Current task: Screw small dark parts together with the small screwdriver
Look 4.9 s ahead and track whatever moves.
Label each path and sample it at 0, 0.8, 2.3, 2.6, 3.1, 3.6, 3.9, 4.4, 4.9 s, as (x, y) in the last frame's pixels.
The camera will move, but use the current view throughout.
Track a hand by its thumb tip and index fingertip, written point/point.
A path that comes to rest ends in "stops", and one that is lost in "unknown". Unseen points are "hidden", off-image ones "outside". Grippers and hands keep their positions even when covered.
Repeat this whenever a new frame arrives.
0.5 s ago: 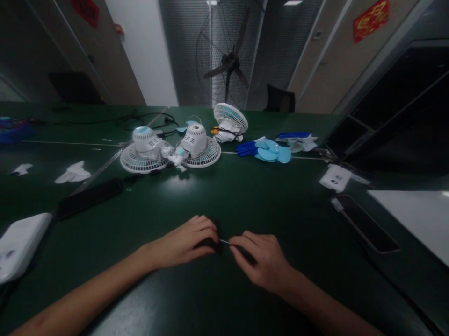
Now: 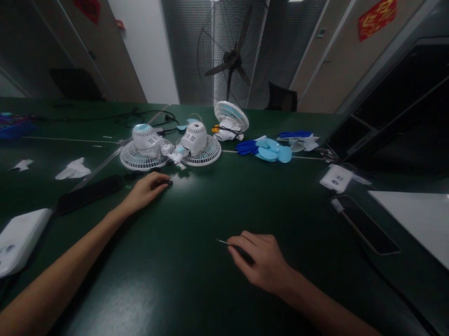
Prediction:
small dark plastic part: (166, 183) (166, 185) (209, 238) (210, 241) (210, 240) (164, 184) stops
left hand: (168, 186)/(170, 180) (161, 185)/(162, 182) (214, 245)/(219, 240) (215, 250)/(219, 245) (210, 249)/(218, 243) (169, 186)/(172, 183) (156, 191)/(155, 182) (159, 181)/(159, 178) (167, 184)/(168, 181)

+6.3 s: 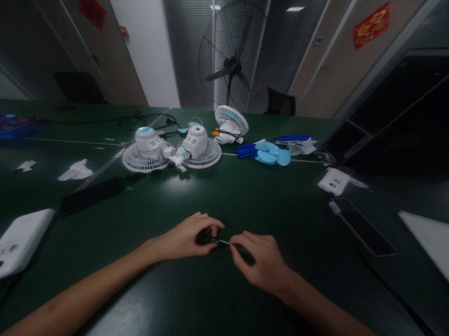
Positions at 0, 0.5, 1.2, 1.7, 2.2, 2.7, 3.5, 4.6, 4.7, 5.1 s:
small dark plastic part: (210, 240) (209, 241) (209, 244) (174, 190) (168, 188) (168, 188) (204, 228) (211, 243) (207, 231) (166, 183)
left hand: (214, 248)/(224, 230) (215, 250)/(219, 245) (210, 257)/(218, 248) (173, 193)/(178, 190) (159, 192)/(165, 183) (169, 186)/(170, 174) (205, 232)/(217, 217) (213, 254)/(221, 246) (204, 234)/(211, 232) (165, 185)/(167, 181)

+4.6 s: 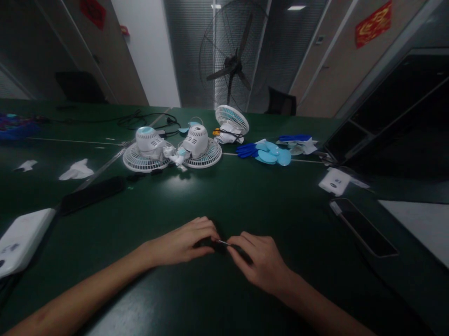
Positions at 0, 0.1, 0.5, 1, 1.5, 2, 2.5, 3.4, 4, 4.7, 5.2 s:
small dark plastic part: (211, 243) (207, 231) (166, 183) (164, 182) (164, 182) (182, 196) (210, 234) (207, 226) (165, 188) stops
left hand: (214, 254)/(221, 246) (205, 234)/(212, 232) (166, 185)/(168, 181) (152, 187)/(157, 174) (165, 181)/(165, 171) (183, 200)/(188, 187) (213, 242)/(225, 225) (205, 229)/(213, 228) (161, 193)/(160, 183) (164, 186)/(166, 181) (169, 190)/(170, 186)

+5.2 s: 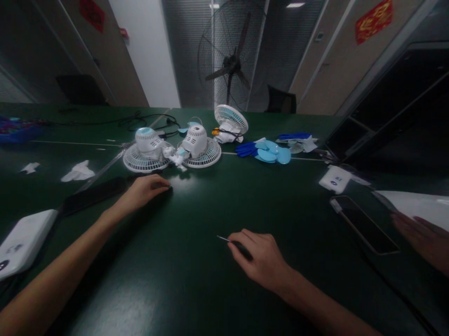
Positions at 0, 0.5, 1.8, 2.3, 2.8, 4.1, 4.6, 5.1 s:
small dark plastic part: (166, 189) (166, 189) (209, 242) (212, 240) (213, 238) (176, 187) stops
left hand: (168, 190)/(170, 186) (168, 189)/(169, 186) (215, 251)/(220, 243) (217, 254)/(227, 236) (213, 245)/(218, 239) (167, 183)/(173, 178) (170, 183)/(170, 178) (174, 186)/(175, 178)

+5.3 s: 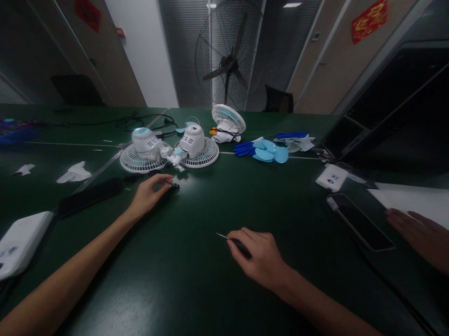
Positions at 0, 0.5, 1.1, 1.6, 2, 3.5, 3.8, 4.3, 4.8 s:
small dark plastic part: (173, 187) (187, 201) (207, 234) (207, 236) (190, 204) (175, 194) stops
left hand: (172, 186)/(173, 179) (186, 204)/(192, 194) (211, 241)/(222, 224) (211, 244)/(224, 227) (187, 208)/(197, 204) (170, 190)/(174, 188) (174, 192)/(178, 191) (175, 195)/(180, 192) (173, 198)/(179, 196)

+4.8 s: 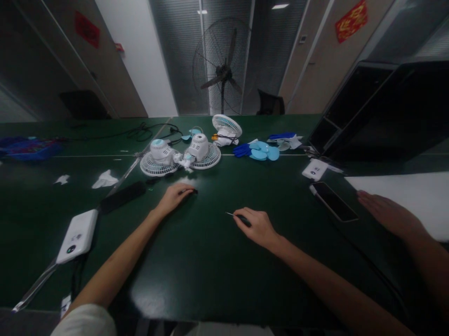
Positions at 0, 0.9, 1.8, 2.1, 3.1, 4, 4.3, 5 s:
small black-handled screwdriver: (239, 217) (238, 218) (238, 224) (240, 226) (239, 224) stops
small dark plastic part: (192, 191) (190, 194) (217, 221) (219, 223) (220, 225) (177, 189) stops
left hand: (192, 191)/(195, 190) (193, 196)/(196, 193) (219, 226)/(226, 216) (222, 231)/(230, 218) (223, 232)/(233, 215) (178, 192)/(180, 185) (167, 197)/(168, 191) (176, 189)/(175, 186)
right hand: (237, 219)/(233, 216) (235, 219)/(232, 217) (236, 225)/(232, 222) (237, 228)/(235, 227) (235, 226)/(232, 224) stops

